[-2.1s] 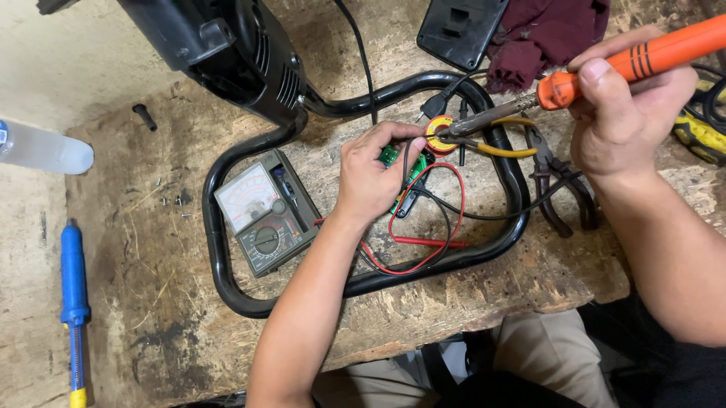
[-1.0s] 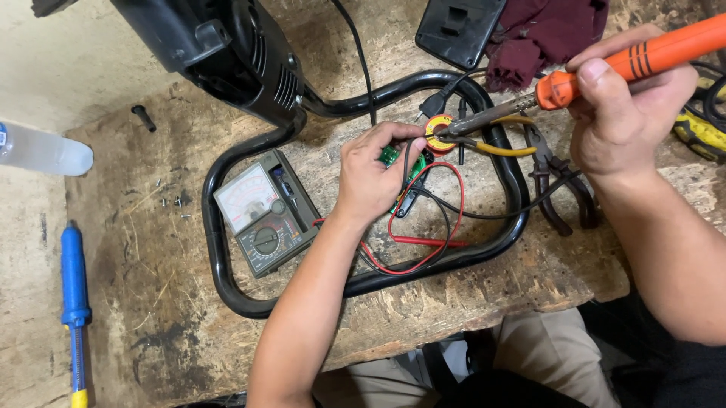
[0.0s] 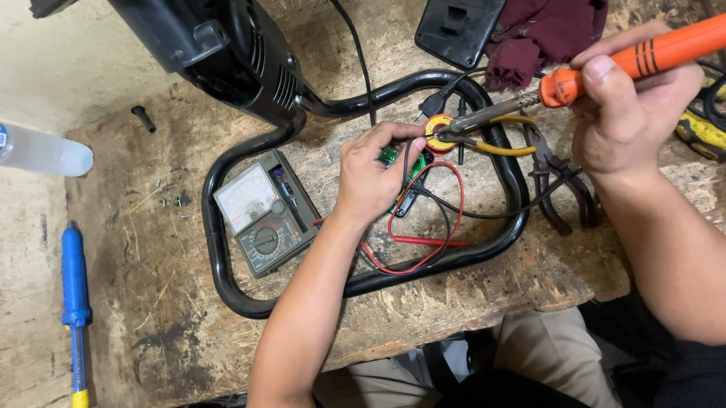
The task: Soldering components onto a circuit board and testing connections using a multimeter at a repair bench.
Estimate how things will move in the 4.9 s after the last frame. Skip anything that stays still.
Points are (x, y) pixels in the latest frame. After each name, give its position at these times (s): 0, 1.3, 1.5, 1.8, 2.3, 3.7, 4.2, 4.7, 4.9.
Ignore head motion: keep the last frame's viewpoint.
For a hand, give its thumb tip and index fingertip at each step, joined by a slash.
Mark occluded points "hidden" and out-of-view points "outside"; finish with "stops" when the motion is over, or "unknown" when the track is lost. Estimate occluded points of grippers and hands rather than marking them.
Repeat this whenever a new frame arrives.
black multimeter lead wire: (405, 173) (406, 173) (405, 173) (405, 172) (405, 171) (378, 161) (373, 167) stops
left hand: (424, 143)/(422, 133) (423, 143)/(421, 134) (423, 143)/(421, 134) (423, 144)/(421, 133) (423, 143)/(421, 134) (400, 115)/(398, 107) (391, 121)/(386, 111) (390, 132)/(385, 125) (392, 132)/(388, 127)
right hand: (596, 63)/(588, 61) (597, 63)/(587, 62) (597, 62)/(586, 61) (599, 62)/(588, 60) (596, 63)/(589, 58) outside unknown

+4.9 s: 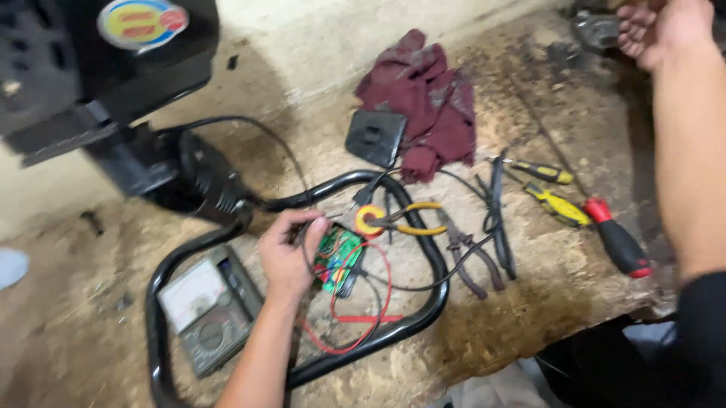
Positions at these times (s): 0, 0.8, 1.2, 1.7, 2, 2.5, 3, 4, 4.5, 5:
black multimeter lead wire: (306, 252) (297, 275) (294, 272) (296, 274) (289, 267) (380, 234) (442, 217) (467, 198) (459, 201) (364, 241)
black test probe handle: (388, 215) (388, 215) (388, 215) (388, 215) (388, 215) (388, 215) (388, 215) (365, 178) (351, 154) (309, 188)
left hand: (323, 220)/(320, 216) (312, 233)/(307, 222) (315, 235)/(310, 224) (317, 236)/(316, 226) (298, 238)/(291, 225) (347, 253)/(329, 218) (382, 229)/(376, 197) (382, 194)/(369, 186) (350, 160)/(342, 158) (300, 196)/(305, 191)
right hand: outside/(648, 2) (348, 226)/(346, 208) (344, 229)/(346, 214) (349, 223)/(347, 220) (414, 181)/(406, 172) (385, 187)/(380, 189) (480, 157)/(457, 161) (488, 141)/(466, 149) (462, 146)/(437, 148) (362, 216)/(364, 211)

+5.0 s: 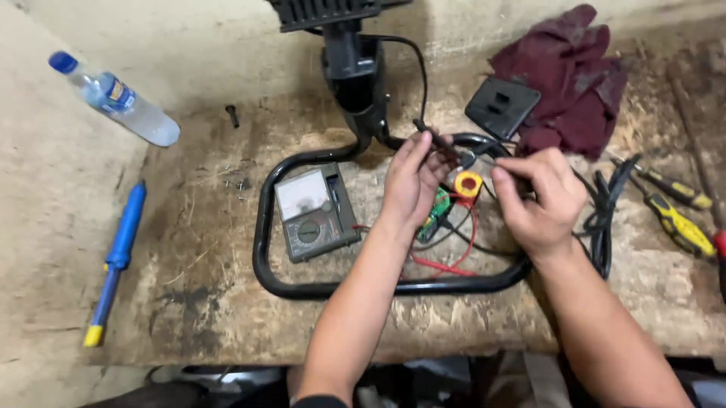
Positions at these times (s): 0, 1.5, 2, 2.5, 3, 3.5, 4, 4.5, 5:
black multimeter lead wire: (490, 193) (473, 204) (482, 199) (467, 209) (445, 231) (437, 238) (436, 239) (374, 237) (374, 238)
black test probe handle: (436, 138) (446, 149) (445, 145) (448, 149) (456, 158) (461, 161) stops
left hand: (428, 142)/(433, 140) (433, 140)/(437, 140) (435, 142)/(438, 141) (441, 148)/(442, 142) (449, 159)/(450, 149) (452, 163)/(449, 154) (445, 161)/(444, 151) (454, 166)/(450, 155) (450, 164)/(451, 153)
right hand: (498, 169)/(501, 165) (486, 171)/(489, 172) (501, 163)/(500, 168) (486, 165)/(480, 165) (477, 171)/(474, 166) (481, 169)/(474, 163) (487, 163)/(487, 154) (483, 160)/(478, 156) (483, 163)/(478, 160)

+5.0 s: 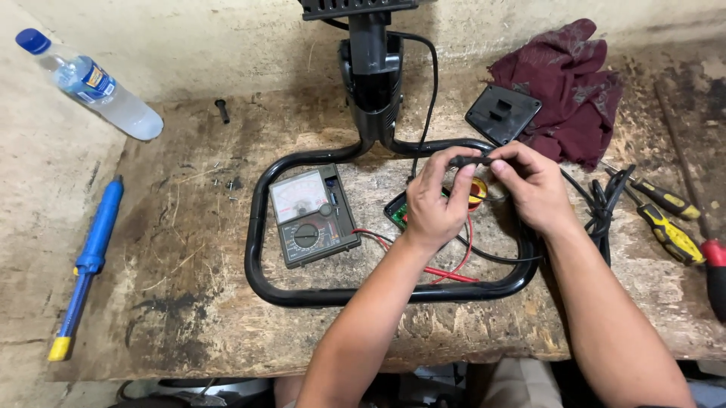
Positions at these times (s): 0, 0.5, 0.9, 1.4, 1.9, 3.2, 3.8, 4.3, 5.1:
black multimeter lead wire: (381, 240) (381, 238) (380, 239) (378, 238) (479, 240) (412, 182) (413, 178) stops
black test probe handle: (473, 161) (470, 159) (464, 157) (467, 159) (459, 165) (473, 178) (474, 177) (482, 173) (489, 173)
yellow-handled cutting pliers: (559, 197) (559, 197) (559, 197) (559, 197) (559, 197) (524, 182) (524, 177) (528, 174) (537, 180)
left hand: (467, 165)/(469, 154) (466, 164)/(466, 153) (461, 162)/(460, 153) (464, 164)/(465, 153) (464, 173)/(458, 153) (476, 180)/(483, 169) (475, 181)/(480, 171) (484, 178)/(485, 168) (489, 177)/(489, 168)
right hand: (493, 167)/(487, 163) (497, 167)/(490, 167) (494, 166)/(489, 167) (494, 167)/(487, 168) (630, 161)/(629, 144) (514, 183)/(521, 178) (511, 179)/(523, 172) (515, 182)/(529, 170) (516, 195)/(543, 187)

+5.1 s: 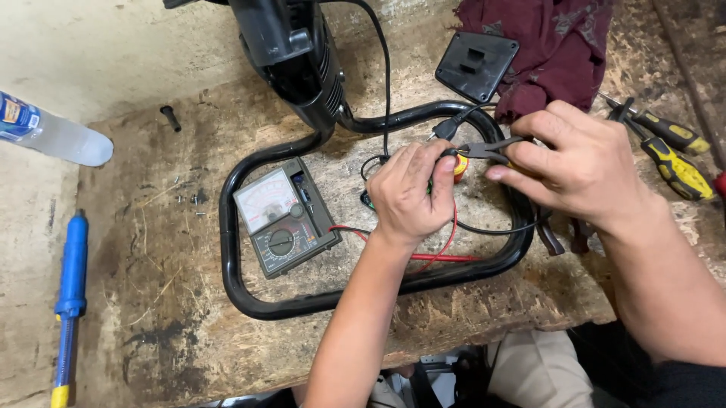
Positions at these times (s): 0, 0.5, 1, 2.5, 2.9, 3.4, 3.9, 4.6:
black multimeter lead wire: (365, 167) (363, 170) (363, 171) (367, 173) (434, 225) (426, 244) (351, 272) (193, 316)
black test probe handle: (447, 153) (448, 138) (443, 135) (440, 136) (407, 143) (414, 135) (302, 222) (159, 234)
yellow-handled cutting pliers: (505, 151) (508, 145) (509, 136) (495, 134) (644, 57) (611, 52) (611, 52) hidden
left hand: (446, 158)/(448, 145) (450, 144)/(447, 129) (450, 143)/(443, 127) (451, 139)/(443, 125) (410, 145)/(396, 126) (404, 160)/(433, 134) (311, 220)/(320, 173) (138, 252)/(169, 205)
right hand: (485, 169)/(516, 154) (488, 154)/(523, 150) (492, 146)/(520, 141) (484, 142)/(495, 136) (625, 53)/(655, 55) (531, 111)/(523, 95) (584, 83)/(589, 48) (498, 239)/(484, 231)

